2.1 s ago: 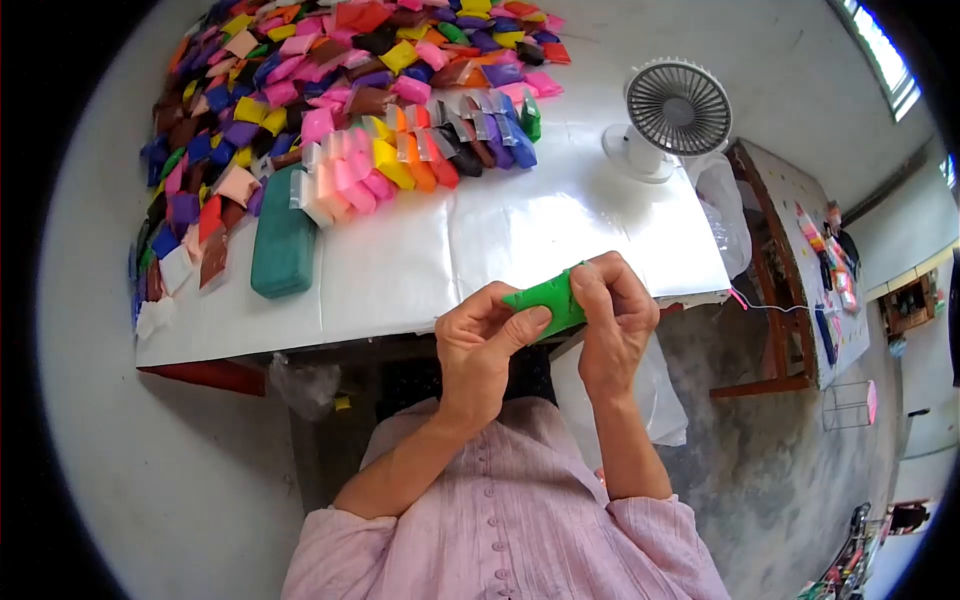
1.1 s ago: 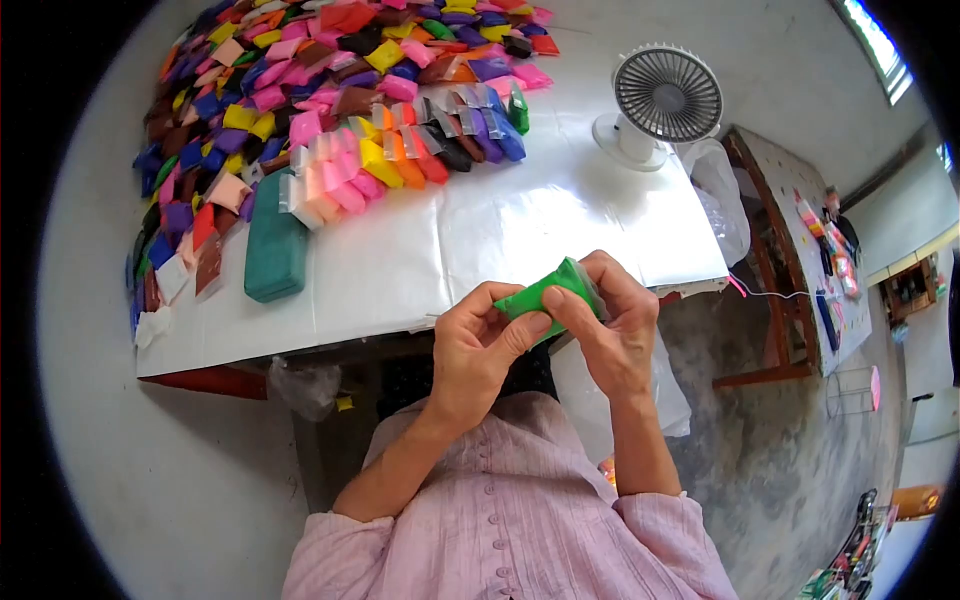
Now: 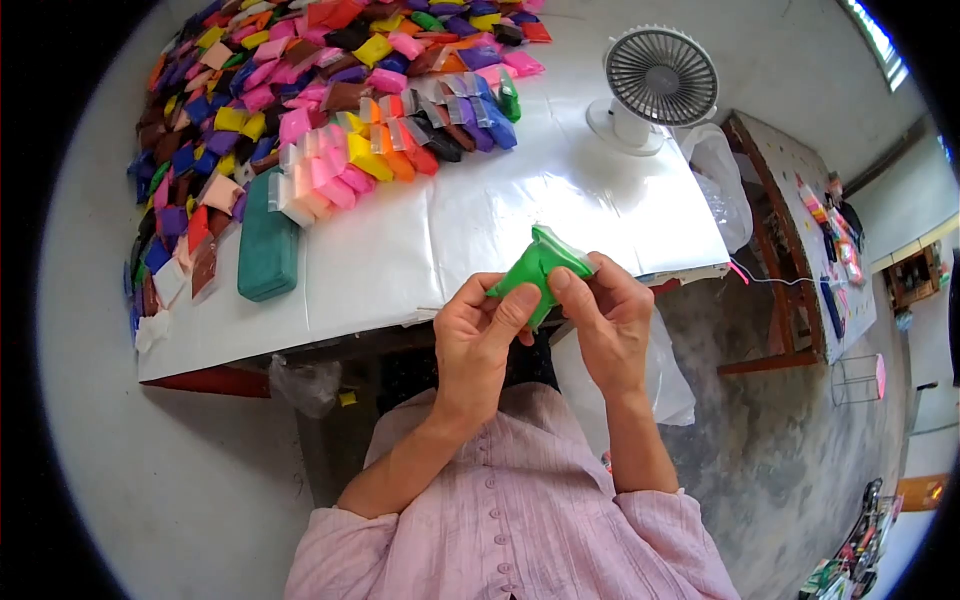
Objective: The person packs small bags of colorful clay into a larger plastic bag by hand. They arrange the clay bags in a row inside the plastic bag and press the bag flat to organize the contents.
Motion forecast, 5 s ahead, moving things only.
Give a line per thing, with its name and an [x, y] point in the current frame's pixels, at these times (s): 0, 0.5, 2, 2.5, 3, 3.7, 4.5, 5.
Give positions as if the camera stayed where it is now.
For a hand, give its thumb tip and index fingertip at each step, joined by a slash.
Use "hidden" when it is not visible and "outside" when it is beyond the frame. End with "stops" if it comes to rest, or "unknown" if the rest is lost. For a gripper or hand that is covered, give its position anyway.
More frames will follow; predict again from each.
green clay packet: [540, 271] [549, 283] [567, 158] [520, 119] stops
large white plastic bag: [638, 384] [638, 384] [638, 384] [638, 384] [638, 384] [638, 384] [638, 384] [679, 363]
left hand: [522, 287]/[528, 283] [519, 312]/[517, 301] [484, 224]/[471, 189] [474, 226]/[472, 223] [475, 226]/[473, 224] [474, 222]/[472, 224] [642, 374]/[639, 346] [609, 350]/[608, 353]
right hand: [562, 266]/[565, 295] [581, 251]/[578, 297] [562, 170]/[576, 146] [528, 138]/[532, 108] [531, 135]/[532, 111] [552, 109]/[532, 88] [618, 409]/[623, 403] [618, 391]/[619, 370]

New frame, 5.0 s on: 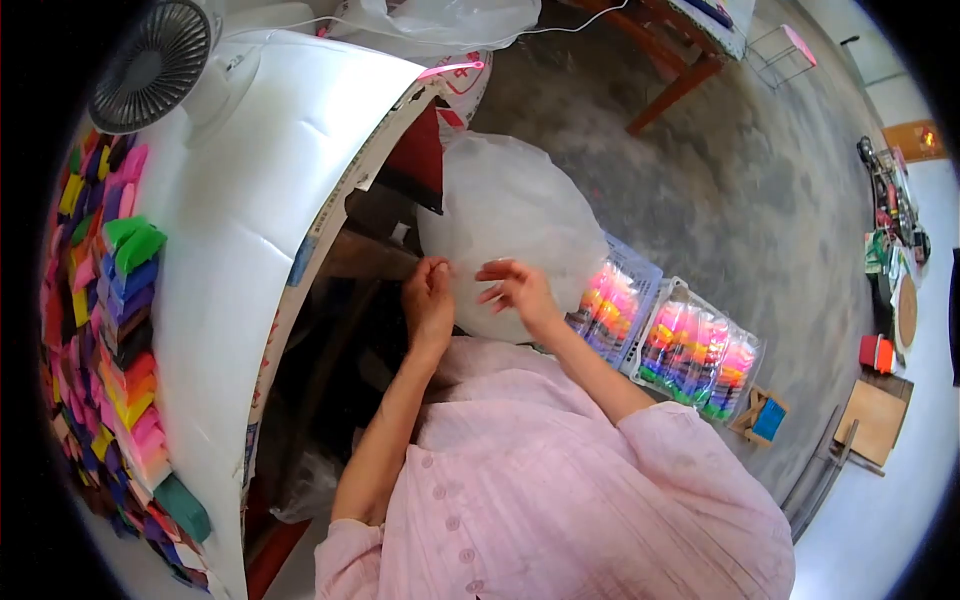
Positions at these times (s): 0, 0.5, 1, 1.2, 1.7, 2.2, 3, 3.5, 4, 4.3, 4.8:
clear plastic packing bag: hidden hidden hidden hidden hidden hidden [576, 292] [641, 342] [566, 374] [310, 512] [162, 548]
large white plastic bag: [510, 228] [508, 230] [503, 226] [503, 225] [506, 222] [516, 230] [503, 237] [478, 271] stops
left hand: [441, 266]/[447, 265] [442, 267]/[452, 266] [448, 301]/[459, 304] [451, 301]/[462, 302] [450, 283]/[458, 286] [439, 269]/[446, 267] [468, 303]/[469, 282] [543, 336]/[536, 295] [404, 443]/[320, 344] [207, 513]/[139, 476] [133, 535]/[122, 538]
right hand: [497, 287]/[483, 260] [477, 275]/[472, 268] [498, 274]/[503, 265] [499, 273]/[504, 264] [515, 246]/[517, 234] [548, 237]/[543, 220] [594, 296]/[591, 299] [776, 330]/[748, 313] [875, 348]/[804, 302] [584, 423]/[546, 297] unknown

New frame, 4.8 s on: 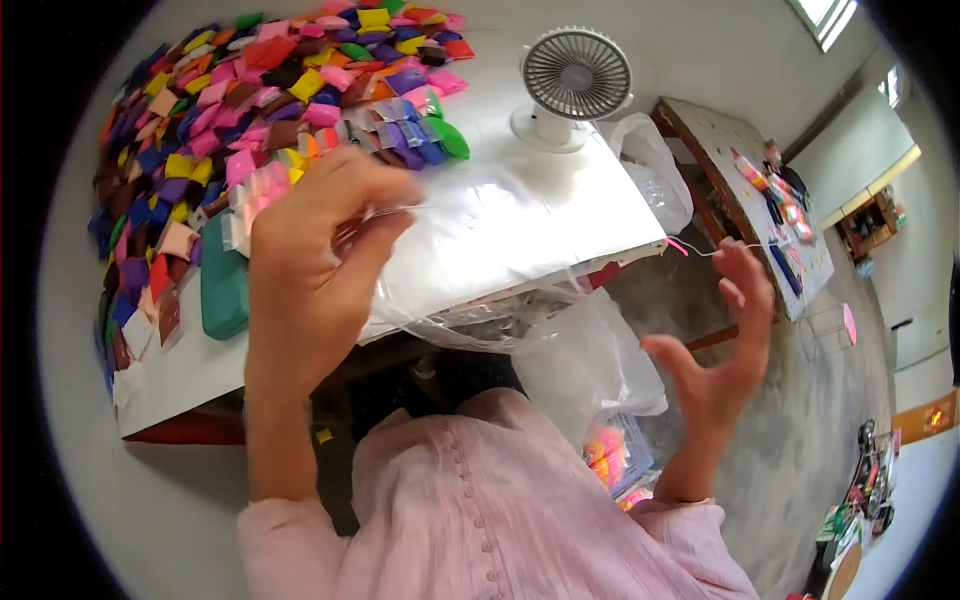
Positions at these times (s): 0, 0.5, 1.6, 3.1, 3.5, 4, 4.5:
clear plastic packing bag: [473, 262] [608, 140] [425, 256] [413, 271] [413, 271] [405, 274] [396, 282]
left hand: [400, 217]/[405, 199] [455, 290]/[411, 142] [299, 253]/[267, 193] [365, 289]/[328, 247] [366, 288]/[330, 246] [353, 270]/[314, 236] [339, 279]/[301, 251]
right hand: [638, 330]/[743, 246] [655, 170]/[660, 152] [555, 267]/[574, 292] [445, 252]/[496, 204] [440, 245]/[484, 199] [451, 242]/[499, 205] [430, 260]/[474, 212]

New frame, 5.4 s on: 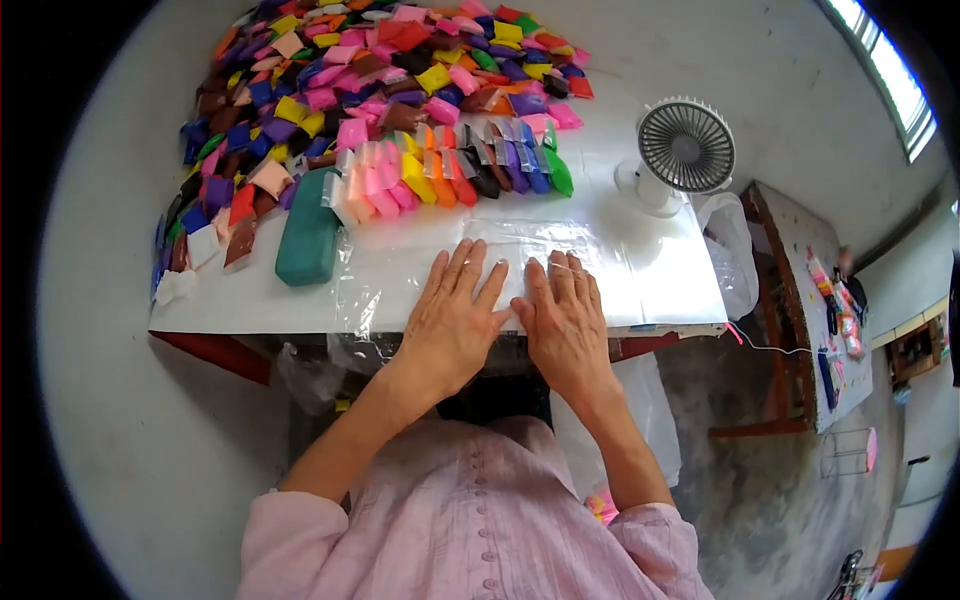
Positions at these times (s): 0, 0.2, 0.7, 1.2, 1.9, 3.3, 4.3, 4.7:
green clay packet: [558, 172] [558, 172] [558, 172] [558, 172] [558, 172] [607, 191] [586, 237] [584, 234]
blue clay packet: [534, 171] [534, 171] [534, 171] [534, 171] [534, 171] [611, 218] [572, 250] [572, 250]
left hand: [506, 317]/[505, 262] [487, 336]/[487, 271] [426, 344]/[413, 276] [506, 314]/[510, 283] [510, 308]/[519, 269] [507, 298]/[537, 226] [508, 304]/[542, 253] [507, 303]/[538, 253]

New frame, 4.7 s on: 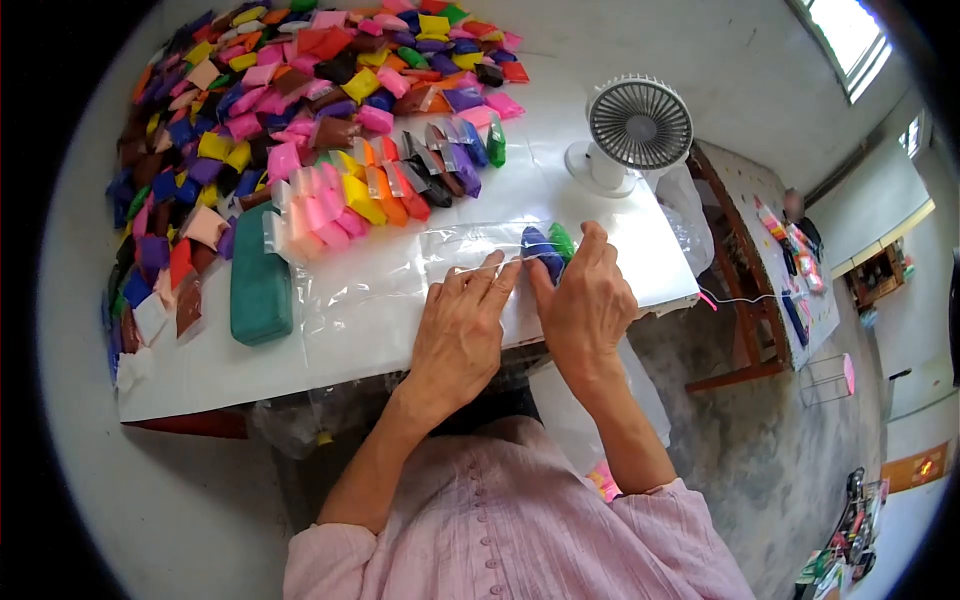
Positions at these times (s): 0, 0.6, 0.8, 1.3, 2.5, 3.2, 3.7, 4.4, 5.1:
green clay packet: [561, 240] [560, 241] [553, 257] stops
purple and brown clay packets: [458, 174] [458, 174] [458, 174] [458, 174] [449, 164] [455, 168] [579, 283] [546, 289] [525, 276]
left hand: [485, 321]/[509, 262] [523, 280]/[526, 253] [525, 286]/[528, 258] [529, 286]/[526, 243] [529, 292]/[527, 246] [524, 292]/[525, 247] [513, 293]/[527, 250] [496, 289]/[525, 240] [484, 275]/[496, 241]
right hand: [535, 265]/[590, 228] [535, 261]/[589, 230] [544, 280]/[588, 261] [549, 290]/[577, 279] [441, 167]/[479, 172] [456, 176]/[482, 175] [585, 288]/[593, 277] [547, 301]/[565, 284] [524, 304]/[555, 283]

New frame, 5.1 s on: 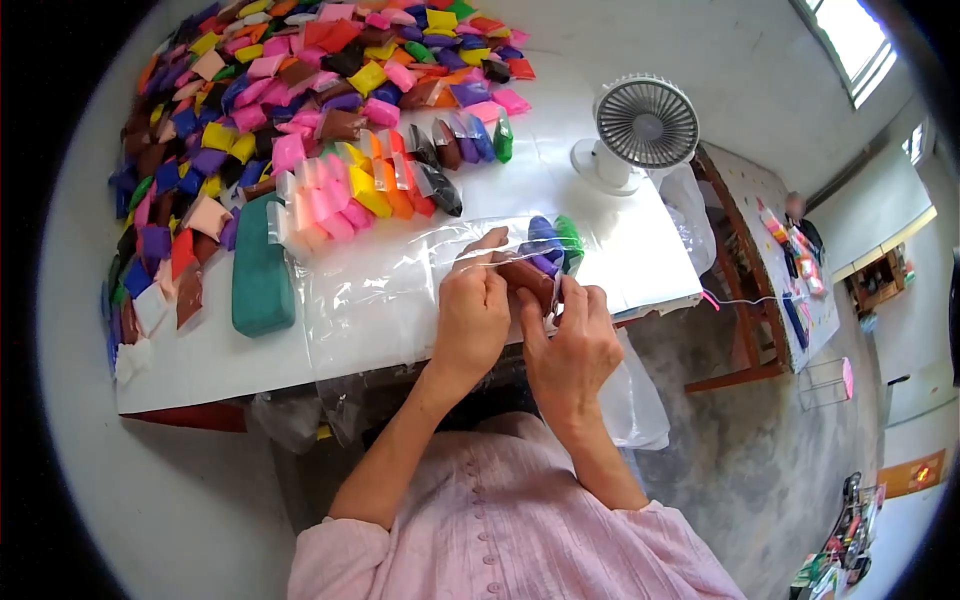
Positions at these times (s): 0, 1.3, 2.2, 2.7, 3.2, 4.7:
purple and brown clay packets: [531, 271] [527, 248] [519, 255] [512, 257] [517, 259] [515, 248]
black and red clay packets: [429, 189] [429, 189] [429, 189] [433, 191] [440, 190] [503, 287]
clear plastic packing bag: [427, 297] [429, 292] [415, 299] [408, 300] [411, 302] [401, 303]
left hand: [490, 269]/[502, 235] [496, 277]/[493, 243] [511, 282]/[499, 241] [509, 278]/[500, 246] [498, 273]/[501, 244] [470, 265]/[454, 229]
right hand: [530, 299]/[561, 279] [525, 284]/[539, 287] [464, 163]/[487, 169] [394, 168]/[444, 164] [428, 167]/[452, 156] [496, 306]/[526, 278]

